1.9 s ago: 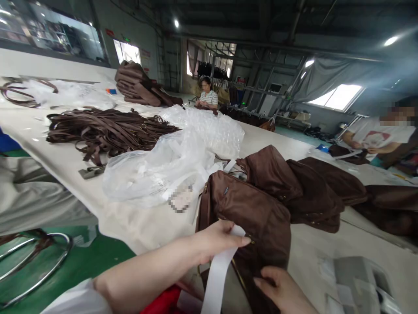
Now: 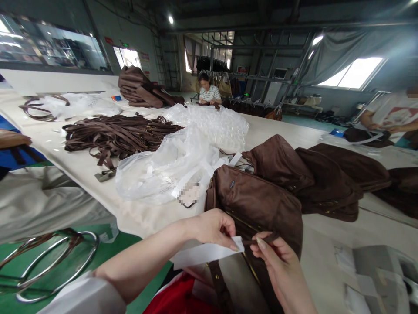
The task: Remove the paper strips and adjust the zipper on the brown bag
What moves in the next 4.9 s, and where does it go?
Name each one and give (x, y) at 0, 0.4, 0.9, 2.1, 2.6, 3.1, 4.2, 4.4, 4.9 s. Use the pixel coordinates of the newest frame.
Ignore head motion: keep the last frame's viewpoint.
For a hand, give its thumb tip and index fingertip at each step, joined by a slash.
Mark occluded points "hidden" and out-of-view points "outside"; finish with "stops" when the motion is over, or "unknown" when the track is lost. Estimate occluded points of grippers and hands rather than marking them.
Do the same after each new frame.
long white paper strip: (208, 253) (209, 258) (206, 260) (212, 267) (210, 282) (217, 276) (221, 255) (226, 256) (231, 257)
left hand: (240, 255)/(232, 245) (242, 257)/(234, 250) (244, 260)/(234, 254) (252, 252)/(242, 255) (256, 251)/(243, 253) (250, 248)/(244, 253) (253, 235)/(249, 238) (254, 232)/(253, 236) (263, 234)/(252, 241)
right hand: (259, 242)/(258, 237) (260, 240)/(259, 236) (261, 243)/(261, 237) (269, 232)/(258, 234) (270, 238)/(266, 239) (265, 243)/(259, 231) (269, 241)/(263, 232) (267, 241)/(262, 232) (269, 241)/(265, 237)

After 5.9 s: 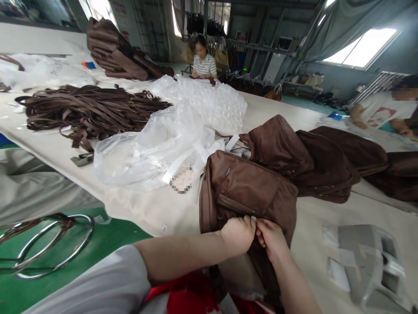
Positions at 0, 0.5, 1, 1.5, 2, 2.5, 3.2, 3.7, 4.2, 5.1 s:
brown bag with gold zippers: (250, 208) (247, 206) (247, 208) (241, 205) (242, 206) (247, 212) stops
long white paper strip: (221, 246) (219, 251) (216, 248) (221, 245) (221, 246) (215, 252) (210, 257) (218, 257) (221, 271) (230, 268)
piece of clear tape: hidden hidden hidden hidden outside (339, 270) (252, 228) (250, 231) hidden hidden
left hand: (250, 234)/(251, 225) (250, 225)/(250, 227) (248, 222)/(249, 231) (251, 222)/(248, 229) (254, 223)/(248, 229) (249, 224)/(249, 233) (251, 226)/(247, 236) (253, 239)/(249, 244) (245, 234)/(246, 234) (252, 236)/(245, 239)
right hand: (254, 220)/(255, 227) (256, 218)/(256, 227) (306, 236)/(301, 233) (414, 306)/(401, 303) outside (333, 266)/(325, 263) (250, 227)/(251, 236) (248, 233)/(247, 239) (257, 229)/(254, 238) (252, 229)/(249, 244)

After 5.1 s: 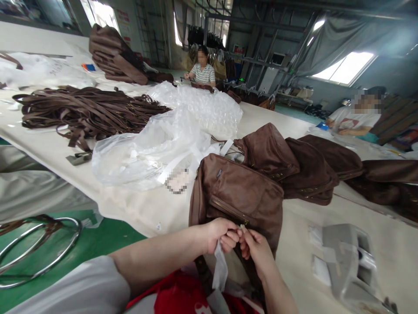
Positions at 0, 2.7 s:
brown bag with gold zippers: (238, 209) outside
long white paper strip: (221, 262) outside
left hand: (242, 232)/(236, 235) (231, 194)/(230, 198)

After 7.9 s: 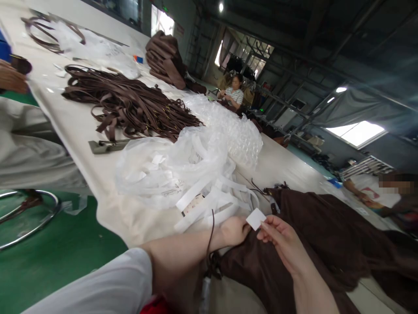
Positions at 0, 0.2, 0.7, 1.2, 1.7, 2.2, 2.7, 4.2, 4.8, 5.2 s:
brown bag with thin pull straps: (281, 266) (278, 281) (312, 301) (289, 288) (290, 292) (282, 280) (279, 276) (283, 280) stops
small white paper square: (256, 219) (300, 249) outside outside outside (285, 308) (276, 307) (281, 303) (286, 308) (287, 308)
left hand: (250, 228)/(251, 231) (254, 219)/(256, 223) outside outside outside (286, 305)/(280, 310) (279, 307)/(275, 309) (281, 304)/outside (284, 309)/outside (283, 305)/outside
right hand: (262, 223)/(261, 227) (307, 264)/(305, 260) outside outside outside outside outside (283, 311)/outside outside/(284, 313) outside

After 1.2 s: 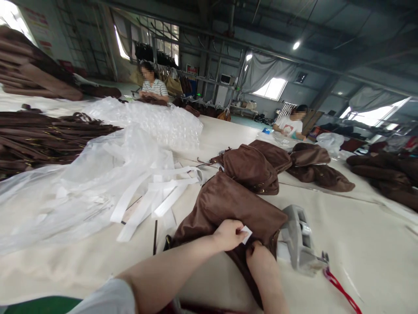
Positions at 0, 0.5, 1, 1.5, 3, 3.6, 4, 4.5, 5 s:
brown bag with thin pull straps: (235, 218) (235, 219) (228, 216) (223, 215) stops
small white paper square: (246, 234) (237, 239) (230, 232) (227, 236) (227, 230) stops
left hand: (249, 235)/(243, 239) (236, 240)/(234, 243) (230, 229)/(227, 235) (227, 234)/(227, 237) (226, 231)/(230, 236) (227, 232)/(228, 237) (226, 230)/(231, 235) (230, 240)/(233, 234) (227, 233)/(230, 237)
right hand: (253, 249)/(251, 252) (245, 246)/(247, 253) (243, 241)/(241, 244) (238, 241)/(234, 244) (229, 234)/(228, 242) (238, 230)/(230, 235) (231, 231)/(230, 237) (236, 229)/(233, 236) (232, 233)/(230, 238)

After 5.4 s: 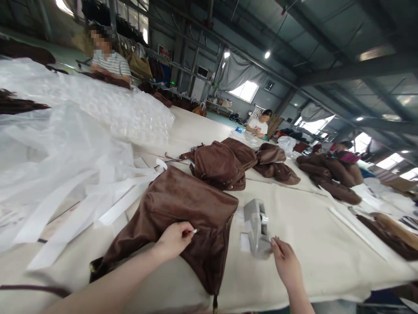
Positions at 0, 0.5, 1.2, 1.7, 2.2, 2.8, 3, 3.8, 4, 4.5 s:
brown bag with thin pull straps: (186, 218) (186, 217) (190, 216) (188, 215) (188, 217) (187, 215) (188, 215) (188, 215) (188, 216) (198, 212)
small white paper square: (194, 231) (194, 232) (195, 231) (194, 232) (193, 237) (197, 234) (197, 235) (196, 239) (194, 243) (192, 237)
piece of clear tape: hidden (272, 246) (229, 239) (195, 233) (193, 237) (197, 234) (197, 235) hidden hidden hidden
left hand: (192, 234)/(193, 240) (192, 234)/(192, 240) (191, 235)/(194, 234) (188, 237)/(193, 231) (192, 237)/(194, 240) (191, 240)/(194, 237) (192, 239)/(189, 245) (185, 246)/(196, 244) (188, 230)/(197, 229) (202, 234)/(204, 229)
right hand: (274, 242)/(273, 240) (280, 248)/(278, 247) unknown

